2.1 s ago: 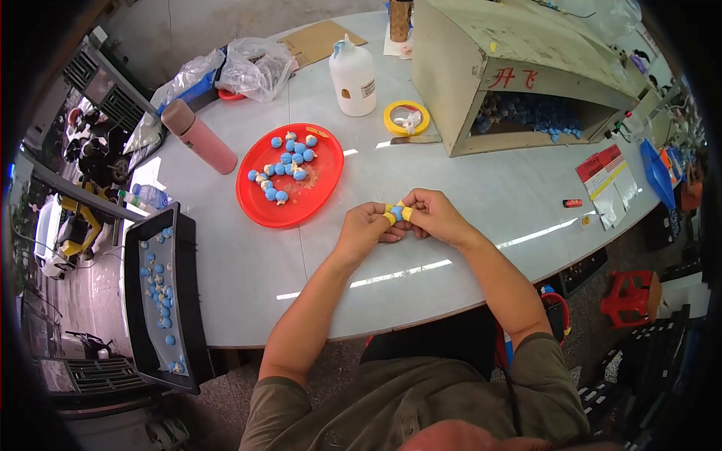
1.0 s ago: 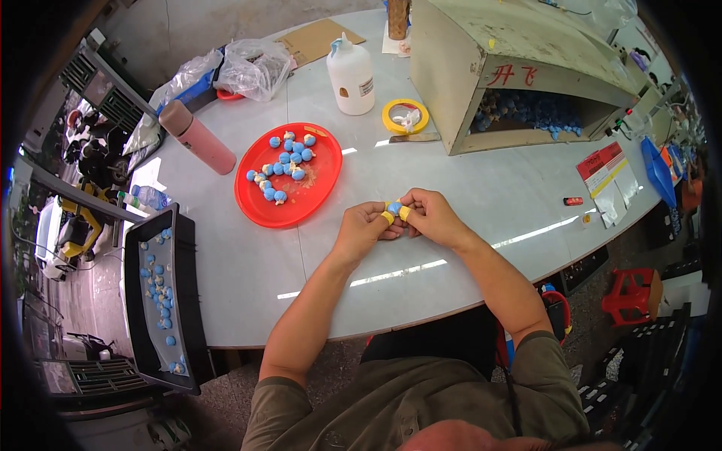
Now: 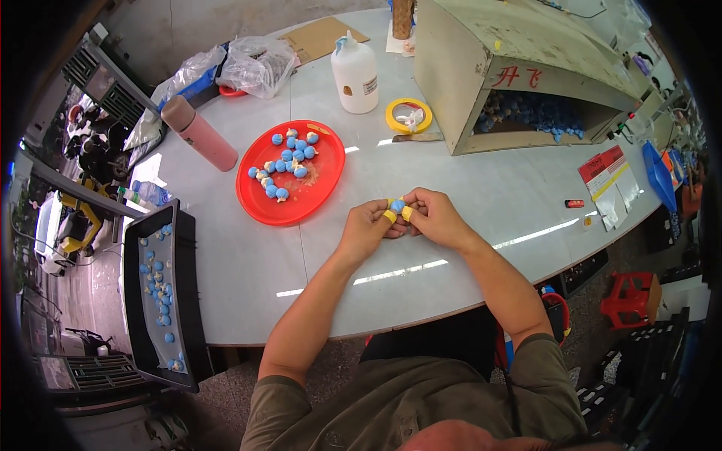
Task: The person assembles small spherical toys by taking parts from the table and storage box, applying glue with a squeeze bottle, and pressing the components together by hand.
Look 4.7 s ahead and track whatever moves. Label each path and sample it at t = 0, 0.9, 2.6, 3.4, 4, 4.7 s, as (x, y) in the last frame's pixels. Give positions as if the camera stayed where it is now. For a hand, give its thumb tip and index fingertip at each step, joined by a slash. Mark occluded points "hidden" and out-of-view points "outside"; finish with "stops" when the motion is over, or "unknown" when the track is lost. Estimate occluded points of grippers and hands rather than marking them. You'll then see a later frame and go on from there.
blue and cream spherical toy: (397, 206) (397, 205) (395, 201) (396, 206) (395, 205) (331, 172)
left hand: (394, 211)/(400, 205) (393, 213)/(400, 204) (391, 207)/(395, 199) (398, 212)/(395, 195) (392, 205)/(395, 194) (339, 188)/(355, 181)
right hand: (408, 211)/(403, 207) (406, 210)/(403, 207) (411, 218)/(400, 199) (411, 205)/(401, 196) (410, 206)/(400, 196) (454, 165)/(450, 154)

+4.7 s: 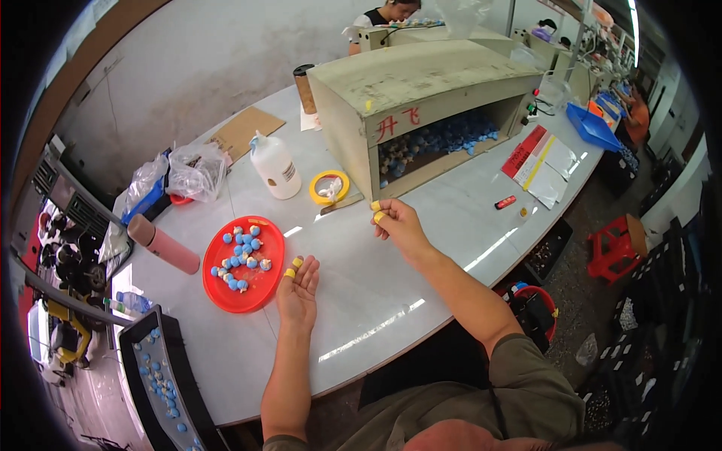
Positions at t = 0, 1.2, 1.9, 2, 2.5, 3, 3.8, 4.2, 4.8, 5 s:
blue and cream toy body: hidden hidden (335, 275) (326, 278) (346, 283) (351, 285) (363, 292) (361, 292) (356, 288) (356, 287)
small translucent glue squeeze bottle: (526, 210) (526, 210) (526, 210) (526, 210) (524, 211) (372, 275) (375, 286) (375, 291) (375, 294) (375, 297)
left hand: (288, 268)/(300, 258) (320, 274)/(327, 269) (331, 273)/(335, 266) (320, 276)/(328, 268) (346, 281)/(348, 273) (353, 287)/(353, 276) (366, 297)/(366, 285) (364, 295)/(365, 285) (358, 289)/(359, 282) (357, 286)/(358, 281)
right hand: (379, 218)/(373, 209) (429, 161)/(425, 148) (366, 280)/(363, 260) (403, 258)/(408, 235) (518, 209)/(528, 203) (374, 280)/(368, 265) (378, 287)/(377, 276) (376, 293)/(376, 282) (376, 295)/(376, 286) (376, 299)/(377, 289)

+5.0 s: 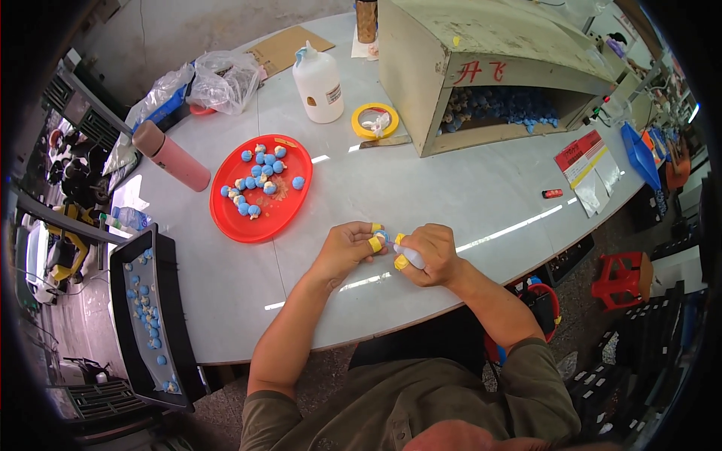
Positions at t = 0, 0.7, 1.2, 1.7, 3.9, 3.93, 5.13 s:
blue and cream toy body: (381, 237) (382, 240) (382, 240) (376, 231) (375, 218) (375, 219) (381, 223)
blue toy half-shell: hidden hidden hidden hidden (394, 212) (388, 216) (385, 223)
small translucent glue squeeze bottle: (411, 256) (412, 252) (413, 252) (455, 213) (564, 214) stops
left hand: (383, 236)/(383, 230) (385, 240)/(385, 233) (384, 241)/(384, 232) (378, 235)/(379, 224) (379, 220)/(373, 213) (378, 220)/(373, 214) (377, 227)/(378, 215)
right hand: (402, 256)/(407, 245) (402, 251)/(407, 239) (401, 251)/(406, 239) (446, 219)/(452, 201) (402, 214)/(399, 198) (398, 217)/(396, 201) (399, 224)/(391, 212)

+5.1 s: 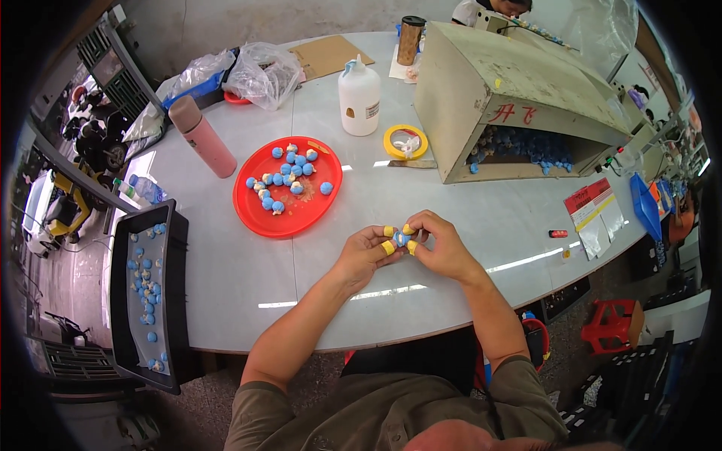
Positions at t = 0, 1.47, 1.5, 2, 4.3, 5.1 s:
blue and cream toy body: (398, 239) (395, 240) (395, 240) (388, 240) (386, 227) (388, 234)
blue toy half-shell: (404, 239) (401, 239) (401, 239) hidden (388, 226) (391, 233)
left hand: (395, 242)/(396, 231) (394, 235)/(399, 239) (393, 235)/(398, 239) (383, 228)/(386, 232) (379, 224)/(381, 222) (385, 235)/(389, 231)
right hand: (417, 242)/(411, 230) (401, 241)/(403, 240) (401, 240)/(404, 240) (393, 229)/(396, 238) (398, 221)/(394, 221) (401, 234)/(397, 229)

